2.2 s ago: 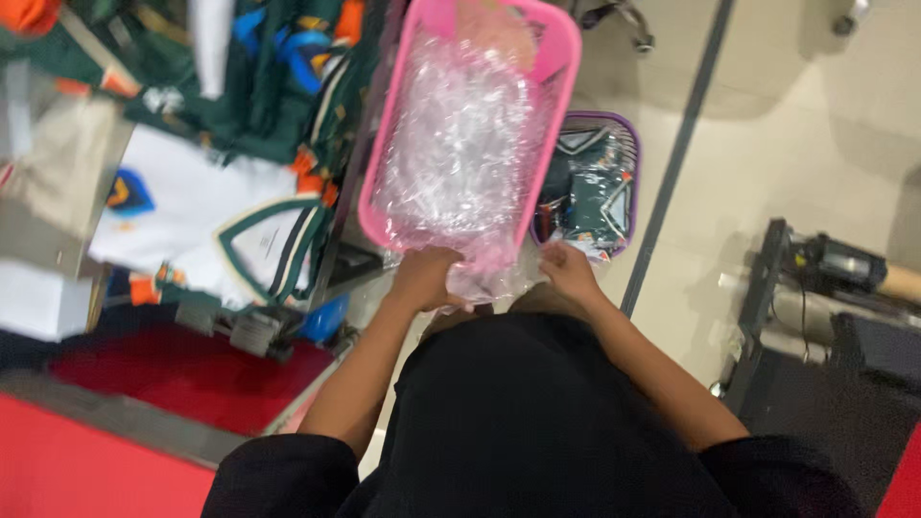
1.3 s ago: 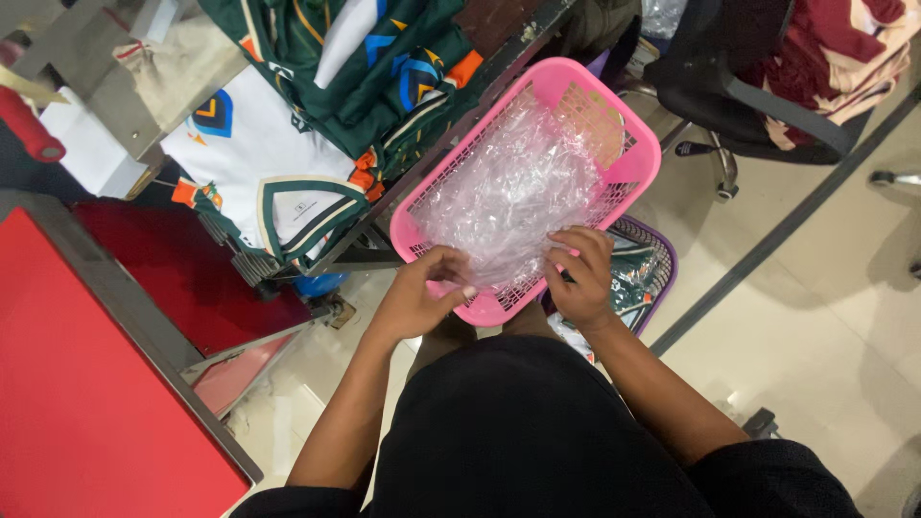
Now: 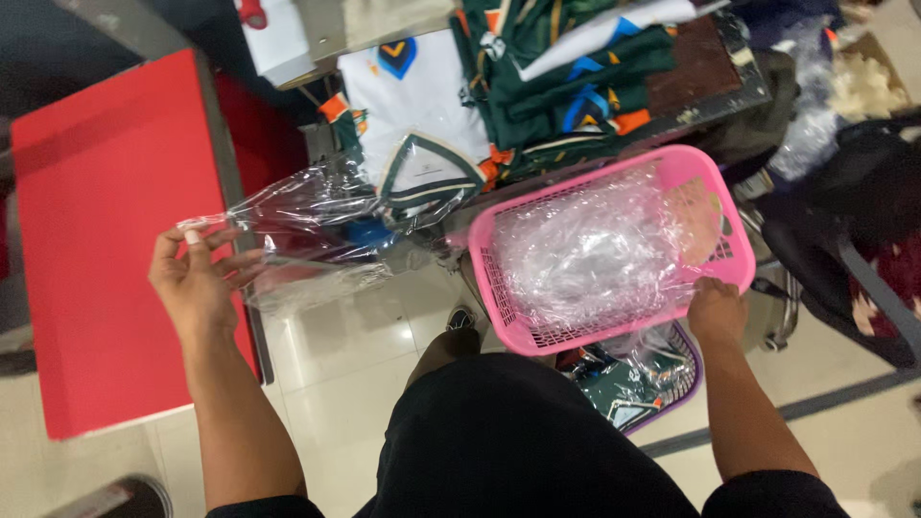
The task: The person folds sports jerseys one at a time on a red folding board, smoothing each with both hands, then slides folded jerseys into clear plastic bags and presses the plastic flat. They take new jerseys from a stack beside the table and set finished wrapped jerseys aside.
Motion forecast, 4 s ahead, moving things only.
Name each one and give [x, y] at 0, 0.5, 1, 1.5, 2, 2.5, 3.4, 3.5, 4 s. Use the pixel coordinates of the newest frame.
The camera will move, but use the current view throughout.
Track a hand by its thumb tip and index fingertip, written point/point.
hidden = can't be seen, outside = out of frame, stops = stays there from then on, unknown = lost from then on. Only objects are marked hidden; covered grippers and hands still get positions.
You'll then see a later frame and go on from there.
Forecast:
clear plastic bag: [338, 233] [344, 276] [526, 326] [625, 328] [671, 328] stops
white jersey with orange sleeves: [414, 122] [414, 122] [414, 122] [414, 122] [416, 110] [424, 112] [200, 290] [218, 291] [203, 294]
left hand: [189, 230]/[202, 230] [199, 269]/[214, 267] [362, 241]/[354, 215] [377, 106]/[366, 96] [390, 59]/[378, 46] [427, 92]/[426, 70] [183, 326]/[196, 306] [205, 343]/[218, 325] [154, 300]/[144, 277]
right hand: [697, 290]/[698, 270] [473, 260]/[492, 202] [592, 296]/[602, 285] [680, 333]/[746, 349] [501, 231]/[516, 194] [428, 144]/[441, 97] [293, 235]/[301, 220] [288, 263]/[303, 224] [311, 244]/[310, 246]

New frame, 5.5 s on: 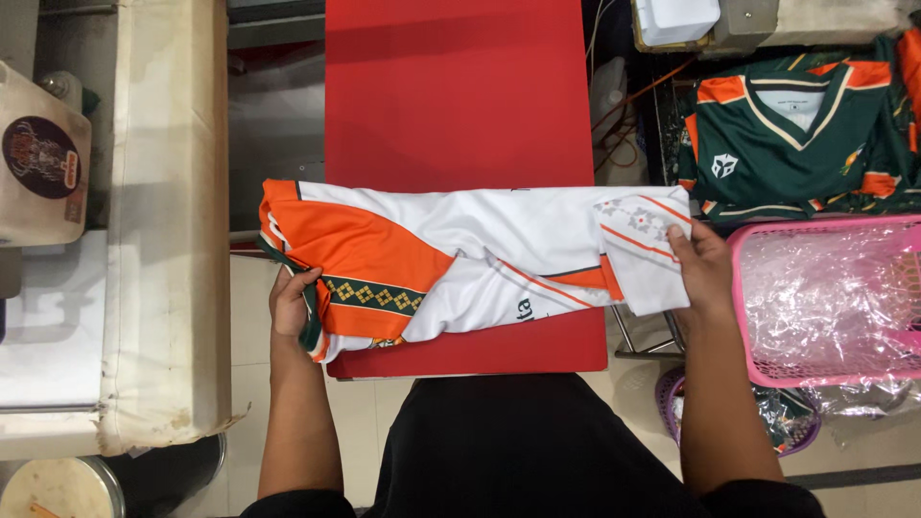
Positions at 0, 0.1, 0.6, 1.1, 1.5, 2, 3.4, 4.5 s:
white jersey with orange sleeves: [468, 262] [464, 267] [456, 264] [455, 267] [457, 271] [487, 220] [465, 222] [467, 257]
left hand: [318, 265]/[312, 232] [319, 270]/[314, 240] [408, 270]/[372, 224] [395, 301]/[371, 252] [361, 291]/[356, 284] [367, 51]/[347, 19] [360, 258]/[336, 246] [363, 440]/[361, 433]
right hand: [671, 235]/[663, 223] [642, 236]/[634, 229] [618, 219]/[620, 216] [607, 292]/[606, 264] [633, 276]/[635, 272] [627, 67]/[635, 57] [651, 244]/[643, 242] [613, 374]/[617, 385]

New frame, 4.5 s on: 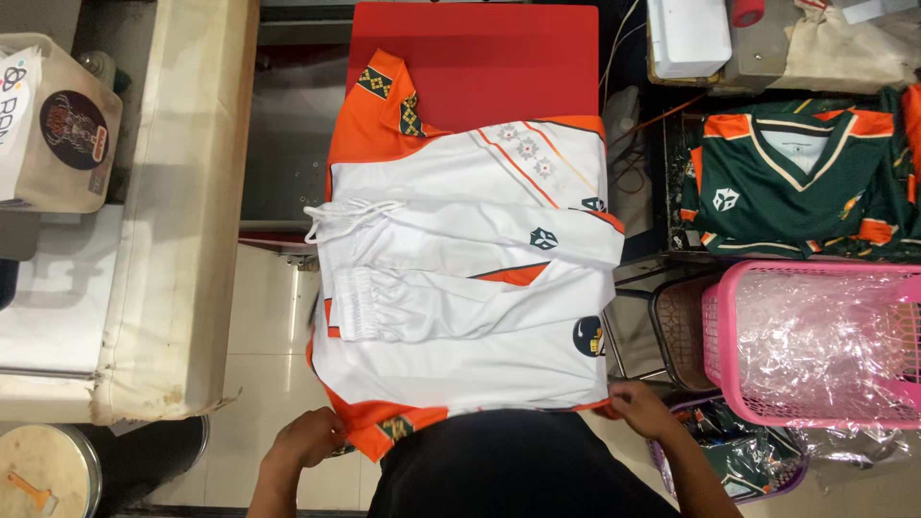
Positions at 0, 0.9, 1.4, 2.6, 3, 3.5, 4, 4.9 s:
white jersey with orange sleeves: [468, 266] [472, 257] [485, 247] [468, 246] stops
white drawstring shorts: [463, 270] [463, 270] [463, 270] [472, 239] [474, 245] [485, 232] [476, 205] [498, 263]
left hand: [348, 438]/[346, 431] [362, 104]/[333, 77] [356, 49]/[345, 56] [388, 267]/[387, 239] [375, 266]/[374, 249] [363, 211]/[345, 182] [375, 200]/[328, 180] [396, 254]/[361, 218]
right hand: [602, 396]/[605, 407] [597, 148]/[600, 123] [626, 117]/[634, 124] [640, 176]/[655, 156] [584, 295]/[589, 275] [629, 234]/[639, 205] [604, 186]/[604, 189] [624, 252]/[615, 252]

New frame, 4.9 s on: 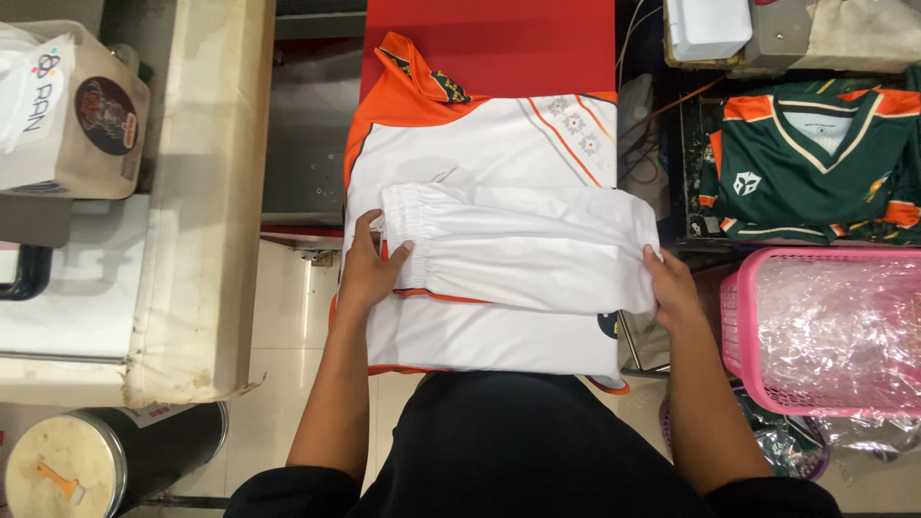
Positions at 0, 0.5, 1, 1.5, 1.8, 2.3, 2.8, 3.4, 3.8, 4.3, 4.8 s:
white jersey with orange sleeves: [486, 230] [486, 230] [486, 235] [486, 212] [483, 201] [480, 205] [488, 214] [478, 215] [494, 224] [488, 218] [481, 244]
white drawstring shorts: [518, 248] [492, 199] [492, 199] [492, 199] [492, 199] [492, 199] [492, 199] [492, 199] [492, 199] [492, 199] hidden
left hand: [412, 244]/[377, 209] [362, 257]/[336, 238] [390, 399]/[385, 411] [281, 235]/[331, 220] [357, 238]/[339, 210] [339, 276]/[323, 258] [357, 258]/[339, 228] [359, 185]/[355, 174] [410, 78]/[376, 56] [355, 77]/[349, 55] [359, 248]/[346, 222]
right hand: [641, 240]/[631, 240] [618, 272]/[606, 275] [635, 343]/[614, 334] [772, 231]/[737, 229] [662, 247]/[662, 232] [439, 244]/[448, 196] [482, 265]/[460, 261] [594, 184]/[583, 160] [588, 132]/[584, 99] [657, 126]/[667, 128] [626, 287]/[632, 286]

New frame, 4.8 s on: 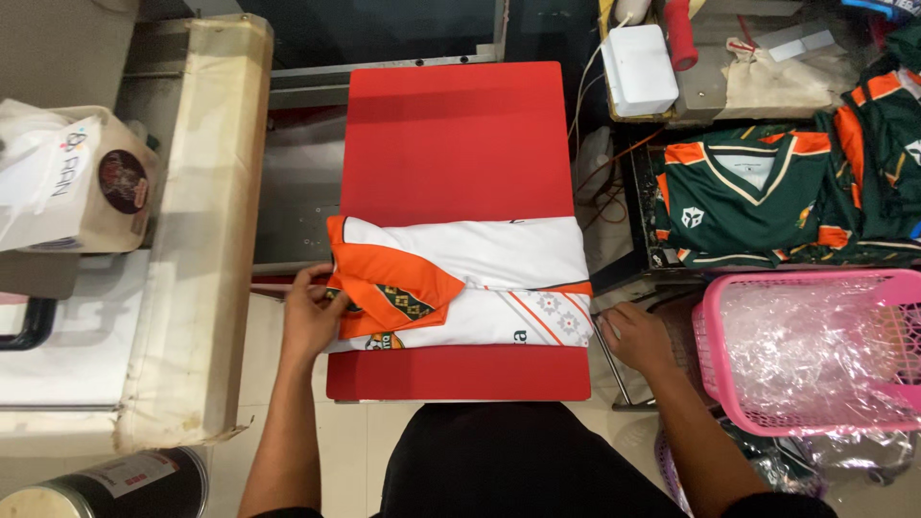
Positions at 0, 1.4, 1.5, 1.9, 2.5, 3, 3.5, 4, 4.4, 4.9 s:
left hand: [345, 293]/[332, 269] [371, 299]/[361, 262] [373, 301]/[361, 263] [403, 302]/[420, 285] [455, 323]/[452, 271] [489, 307]/[499, 262] [463, 250]/[528, 249] [505, 281]/[514, 242] [522, 342]/[545, 300] [493, 286]/[474, 256]
right hand: [600, 317]/[605, 316] [476, 272]/[473, 253] [508, 274]/[501, 257] [584, 298]/[586, 280] [573, 269]/[546, 278] [640, 272]/[614, 255] [575, 271]/[570, 248] [568, 297]/[563, 273] [541, 313]/[541, 279] [541, 246]/[548, 223]

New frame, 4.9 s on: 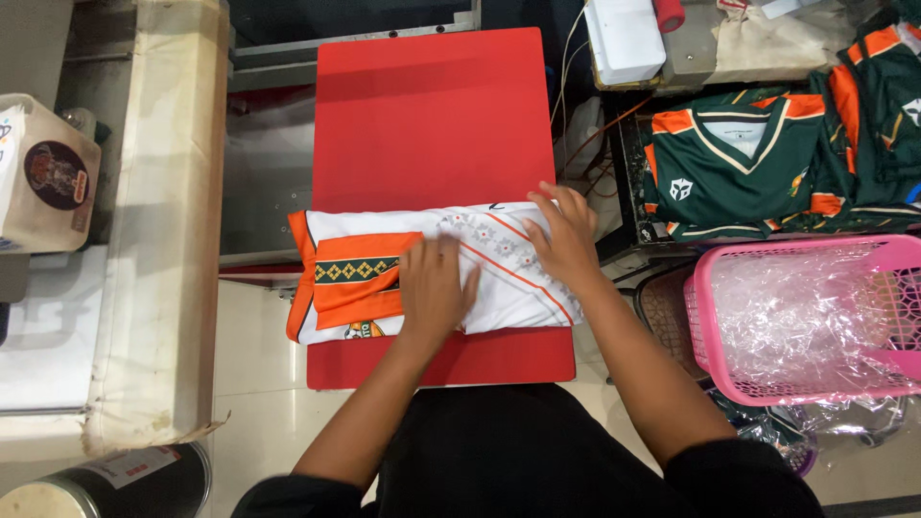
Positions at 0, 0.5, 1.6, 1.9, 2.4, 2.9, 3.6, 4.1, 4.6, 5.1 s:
clear plastic bag: [846, 410] [846, 410] [846, 410] [846, 410] [846, 410] [846, 410] [846, 410] [846, 410] [839, 410] outside
white jersey with orange sleeves: [435, 273] [431, 271] [459, 276] [416, 267] [432, 276] [464, 240] [461, 258] [454, 217] stops
left hand: [477, 268]/[455, 239] [504, 263]/[509, 246] [513, 317]/[511, 273] [363, 299]/[340, 290] [374, 298]/[347, 271] [416, 309]/[430, 299] [463, 238]/[449, 202] [569, 280]/[575, 250] [736, 384]/[748, 371] [823, 394]/[865, 356]
right hand: [525, 225]/[531, 201] [549, 219]/[554, 205] [578, 222]/[555, 205] [391, 195]/[417, 203] [426, 232]/[418, 204] [544, 268]/[533, 255] [459, 217]/[473, 177] [578, 303]/[593, 277] [803, 435]/[771, 444] [858, 388]/[864, 385]

